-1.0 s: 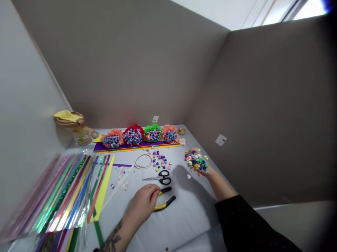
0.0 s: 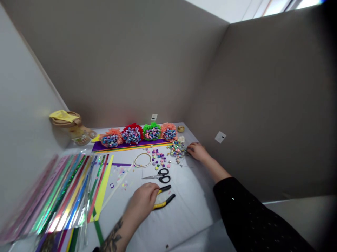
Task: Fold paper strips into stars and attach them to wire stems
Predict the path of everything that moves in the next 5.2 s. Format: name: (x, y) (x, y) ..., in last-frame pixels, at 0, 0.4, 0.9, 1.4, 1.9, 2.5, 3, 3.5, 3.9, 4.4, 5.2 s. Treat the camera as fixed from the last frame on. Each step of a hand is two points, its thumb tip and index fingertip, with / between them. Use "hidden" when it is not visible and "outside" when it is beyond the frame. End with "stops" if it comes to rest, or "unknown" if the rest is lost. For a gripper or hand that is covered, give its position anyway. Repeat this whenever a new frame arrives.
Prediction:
clear plastic foil-strip packet: (78, 193) (78, 193) (78, 193) (78, 193) (78, 193) (78, 193) (78, 193) (82, 195) (86, 196) (45, 188) (156, 182)
left hand: (157, 190)/(160, 192) (158, 191)/(161, 193) (159, 192)/(162, 194) (159, 193)/(162, 194) (156, 190)/(157, 193) (129, 212)/(127, 220) (82, 215)/(79, 217) unknown
right hand: (189, 150)/(187, 149) (187, 162)/(185, 162) (187, 169)/(187, 171) (189, 153)/(187, 153) (182, 158)/(177, 157) (166, 170)/(165, 167) (167, 167)/(171, 171) (171, 165)/(174, 169) (169, 166)/(169, 164) (166, 169)/(165, 165) (170, 162)/(171, 163)

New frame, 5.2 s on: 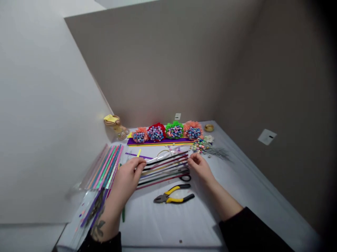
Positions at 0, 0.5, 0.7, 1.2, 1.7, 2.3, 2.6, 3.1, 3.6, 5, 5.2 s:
clear plastic foil-strip packet: (164, 169) (169, 168) (168, 167) (165, 158) (165, 157) (159, 161) (164, 161) (165, 156) (165, 157) (166, 166) (167, 167)
left hand: (144, 163)/(145, 164) (143, 162)/(143, 167) (145, 162)/(145, 162) (142, 158)/(140, 163) (139, 157)/(138, 160) (174, 174)/(171, 171) (174, 173)/(174, 176) (156, 164)/(156, 170) (139, 160)/(139, 166) (163, 167)/(164, 162) (161, 169)/(157, 158)
right hand: (188, 159)/(190, 160) (189, 158)/(184, 154) (193, 154)/(184, 156) (188, 159)/(193, 156) (187, 161)/(192, 159) (179, 172)/(183, 158) (178, 173)/(180, 158) (185, 167)/(189, 160) (188, 165)/(189, 160) (180, 165)/(177, 165) (190, 160)/(188, 161)

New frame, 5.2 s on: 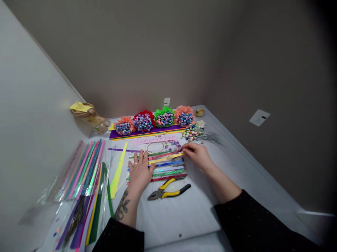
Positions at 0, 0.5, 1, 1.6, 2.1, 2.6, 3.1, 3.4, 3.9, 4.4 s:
clear plastic foil-strip packet: (160, 162) (153, 161) stops
red and gold foil strips: (167, 155) (204, 158) (201, 166) stops
green foil strip: (161, 153) (161, 153) (161, 153) (150, 156) (191, 153) (200, 156) stops
blue foil strip: (163, 167) (163, 167) (163, 167) (163, 167) (163, 167) (163, 167) (163, 167) (157, 166) (181, 159) (211, 156)
left hand: (152, 163)/(146, 152) (136, 161)/(128, 153) (137, 165)/(137, 155) (137, 166)/(137, 156) (136, 166)/(136, 155) (136, 167)/(136, 156) stops
right hand: (183, 150)/(181, 151) (225, 152)/(224, 153) (174, 150)/(172, 144) (168, 156)/(165, 154) (214, 152)/(214, 155) (177, 156)/(175, 156) (178, 160)/(172, 163) (174, 166)/(169, 164) (208, 155)/(208, 158) (190, 154)/(185, 155)

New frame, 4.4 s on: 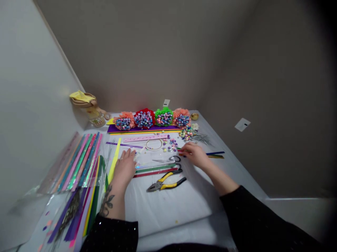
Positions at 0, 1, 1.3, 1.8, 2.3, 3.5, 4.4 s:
clear plastic foil-strip packet: (152, 156) (139, 158) (156, 156) (157, 155) (150, 154) (155, 154) (152, 151)
left hand: (133, 162)/(134, 151) (165, 164)/(163, 165) (154, 156)/(152, 159) (158, 162)/(158, 156) (158, 160)/(162, 160) (148, 164)/(153, 150) (152, 169)/(160, 155)
right hand: (187, 152)/(182, 152) (165, 161)/(166, 160) (172, 156)/(174, 154) (171, 155)/(174, 151) (170, 157)/(173, 151) (171, 160)/(167, 157) (166, 170)/(162, 150)

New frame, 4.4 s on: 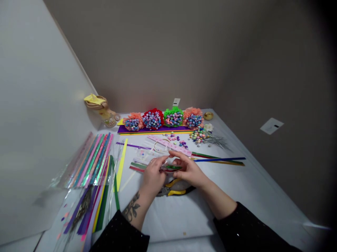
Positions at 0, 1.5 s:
clear plastic foil-strip packet: (159, 154) (149, 145)
left hand: (158, 172)/(167, 158) (128, 150)/(130, 146)
right hand: (172, 175)/(169, 153) (231, 162)/(229, 157)

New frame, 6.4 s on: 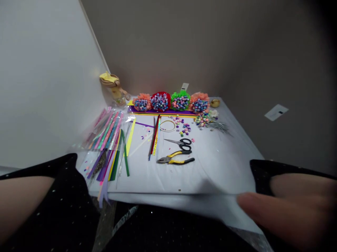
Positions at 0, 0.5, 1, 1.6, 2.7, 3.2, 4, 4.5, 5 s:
bundle of multicolored foil strips: (155, 137) (155, 137) (153, 136) (151, 132) (142, 131) (144, 126) (151, 115) stops
silver foil strip: hidden hidden hidden hidden hidden (152, 134) (168, 127) (167, 129) (172, 134)

